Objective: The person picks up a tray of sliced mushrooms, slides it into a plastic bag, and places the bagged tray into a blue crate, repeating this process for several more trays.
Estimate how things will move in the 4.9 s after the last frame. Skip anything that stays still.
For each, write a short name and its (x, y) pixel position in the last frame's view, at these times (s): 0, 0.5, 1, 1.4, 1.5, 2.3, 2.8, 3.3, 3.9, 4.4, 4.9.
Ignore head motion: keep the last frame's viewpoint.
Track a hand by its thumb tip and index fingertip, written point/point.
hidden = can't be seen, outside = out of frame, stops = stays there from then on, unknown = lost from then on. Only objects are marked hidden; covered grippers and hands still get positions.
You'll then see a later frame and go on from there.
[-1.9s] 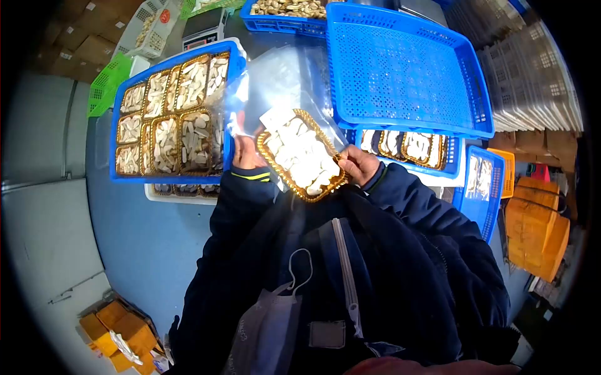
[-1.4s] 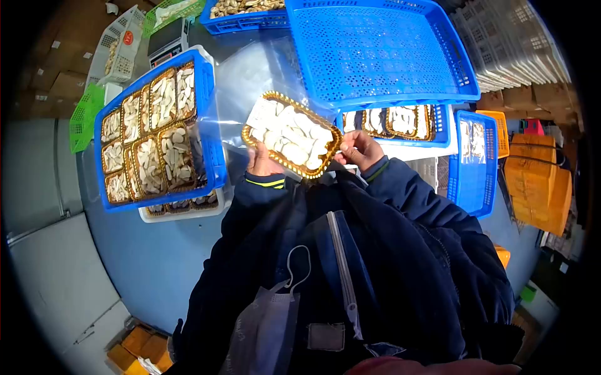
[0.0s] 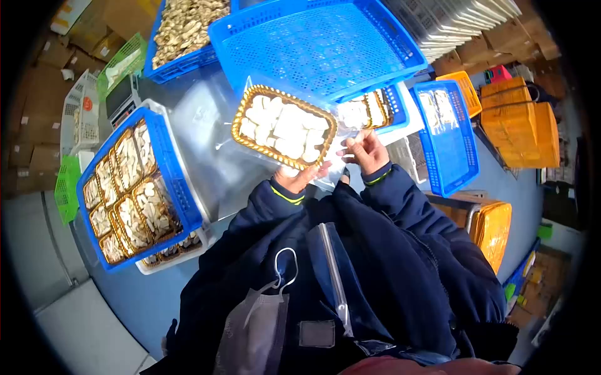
gold tray of sliced mushrooms: (285, 128) (425, 96) (453, 112) (430, 108) stops
clear plastic bag: (285, 128) (426, 98) (453, 114) (431, 110) stops
clear plastic bag: hidden hidden hidden hidden hidden hidden (211, 140) (209, 131) (209, 135) (251, 168) (260, 167)
left hand: (315, 168)/(316, 144) (417, 135)/(417, 130) (421, 127)/(417, 119) (421, 125)/(414, 121) (421, 124)/(414, 120) (350, 158)/(354, 163) (237, 210)/(240, 208) (239, 177)/(237, 172) (226, 181)/(222, 169) (222, 181)/(220, 176) (247, 179)/(246, 179)
right hand: (352, 143)/(354, 139) (437, 120)/(431, 121) (458, 133)/(457, 133) (433, 130)/(432, 132) (428, 133)/(426, 136) (397, 132)/(392, 136) (253, 167)/(243, 156) (248, 164)/(246, 158) (239, 189)/(231, 177) (317, 84)/(304, 103) (326, 85)/(319, 90)

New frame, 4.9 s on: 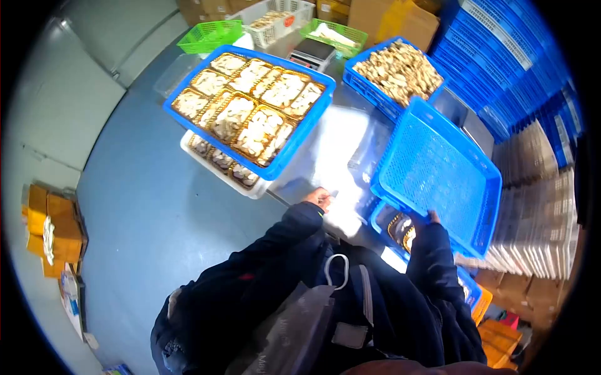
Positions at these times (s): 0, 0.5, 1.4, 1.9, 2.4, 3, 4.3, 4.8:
empty blue perforated crate: (439, 176) (458, 190) outside outside (474, 325) stops
clear plastic bag: (342, 202) (322, 212) (334, 205) (336, 197) (361, 189) (337, 162) (356, 163) (357, 160)
left hand: (332, 198)/(330, 197) (318, 188)/(319, 184) (336, 195)/(335, 191) (338, 186)/(338, 181) (355, 165)/(357, 163) (362, 167)/(364, 162) (348, 175)/(347, 170) (351, 171)/(351, 165)
right hand: (425, 207)/(417, 205) (440, 246)/(435, 246) outside outside (355, 206)/(358, 193) (360, 169)/(359, 165) (446, 213)/(447, 216) (453, 206)/(451, 209)

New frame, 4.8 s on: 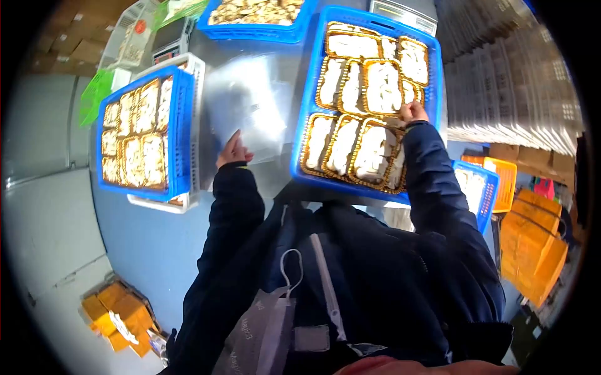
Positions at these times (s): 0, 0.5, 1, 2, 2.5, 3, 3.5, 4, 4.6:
gold tray of sliced mushrooms: (383, 88) (275, 173) (258, 183) (252, 174) (271, 168) (278, 169) (270, 151) (282, 154) (326, 170)
clear plastic bag: (252, 117) (248, 112) (227, 122) (240, 144) (260, 145) (271, 153) (271, 146) (282, 151) (326, 172)
left hand: (240, 140)/(238, 133) (246, 142)/(244, 134) (209, 160)/(206, 151) (204, 172)/(222, 149) (234, 173)/(263, 158) (240, 170)/(264, 156) (255, 180)/(278, 167) (268, 188)/(282, 168) (318, 204)/(333, 184)
right hand: (410, 99)/(409, 103) (313, 182)/(322, 183) (287, 195)/(294, 198) (285, 184)/(289, 185) (291, 191)/(294, 189) (307, 202)/(311, 202) (308, 194)/(313, 182) (312, 188)/(315, 189) (355, 214)/(367, 198)

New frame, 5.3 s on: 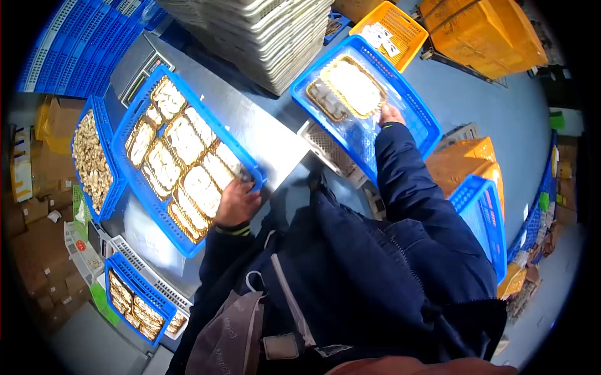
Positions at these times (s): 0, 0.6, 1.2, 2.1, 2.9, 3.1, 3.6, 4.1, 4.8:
gold tray of sliced mushrooms: (202, 190) (202, 190) (202, 190) (202, 190) (202, 190) (202, 190) (202, 190) (202, 190) (214, 180)
clear plastic bag: hidden hidden hidden (149, 249) (140, 250) (141, 249) (143, 258) (140, 257) (147, 247)
left hand: (227, 190)/(239, 177) (230, 191)/(233, 177) (191, 220)/(197, 208) (174, 290)/(176, 286) (161, 275)/(158, 271) (161, 277)/(159, 274) (152, 276)/(151, 271) (153, 278)/(147, 271) (147, 276)/(148, 272)
right hand: (383, 105)/(382, 103) (375, 89)/(375, 89) (366, 90)/(373, 87) (171, 257)/(168, 253) (162, 266)/(161, 263) (163, 267)/(160, 266) (159, 299)/(149, 299) (156, 298)/(151, 295) (228, 185)/(234, 180)

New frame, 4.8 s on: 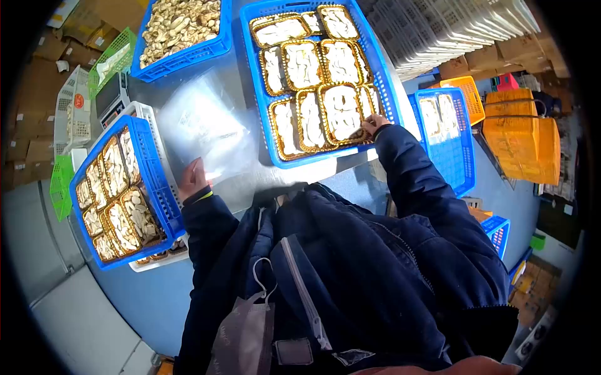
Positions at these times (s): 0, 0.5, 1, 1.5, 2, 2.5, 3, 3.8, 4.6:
gold tray of sliced mushrooms: (342, 112) (342, 112) (329, 110) (239, 200) (232, 161) (234, 178) (238, 152) (232, 141) (254, 133)
clear plastic bag: (208, 131) (208, 133) (207, 133) (201, 136) (206, 147) (210, 165) (223, 142) (223, 134) (254, 134)
left hand: (199, 163)/(199, 160) (197, 163)/(195, 156) (197, 155)/(195, 154) (199, 183)/(194, 173) (220, 203)/(208, 183) (156, 195)/(156, 167) (193, 168)/(219, 137) (184, 151)/(220, 126) (231, 153)/(269, 135)
right hand: (363, 124)/(366, 124) (362, 132)/(366, 124) (364, 125)/(365, 117) (272, 194)/(269, 187) (263, 171)/(266, 166) (274, 176)/(273, 170) (277, 152)/(279, 149) (270, 142)/(277, 134) (310, 155)/(316, 157)

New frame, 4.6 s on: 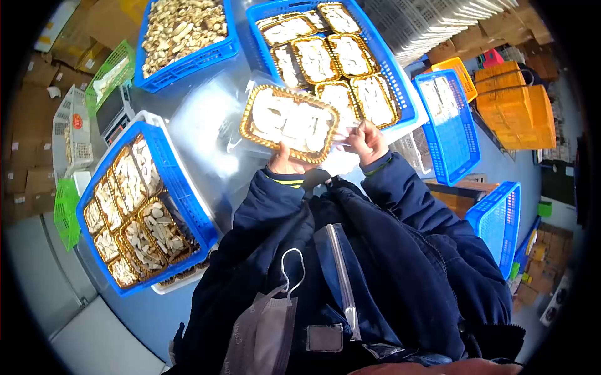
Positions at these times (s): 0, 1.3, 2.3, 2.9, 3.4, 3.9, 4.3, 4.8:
gold tray of sliced mushrooms: (290, 123) (430, 107) (439, 143) hidden hidden hidden hidden hidden
clear plastic bag: (290, 124) (432, 110) (440, 147) hidden hidden hidden hidden hidden
clear plastic bag: hidden hidden hidden (220, 129) (220, 129) (218, 123) (220, 123) (223, 145)
left hand: (280, 138)/(311, 120) (429, 93)/(433, 95) (411, 89)/(412, 90) (240, 200)/(249, 197) (234, 191)/(230, 184) (246, 165)/(238, 163) (249, 168)/(243, 167) (242, 184)/(236, 175)
right hand: (353, 136)/(358, 137) (457, 124)/(456, 120) (455, 147)/(461, 147) (252, 161)/(236, 150) (243, 156)/(238, 153) (247, 159)/(244, 154) (258, 164)/(252, 163) (258, 171)/(252, 169)

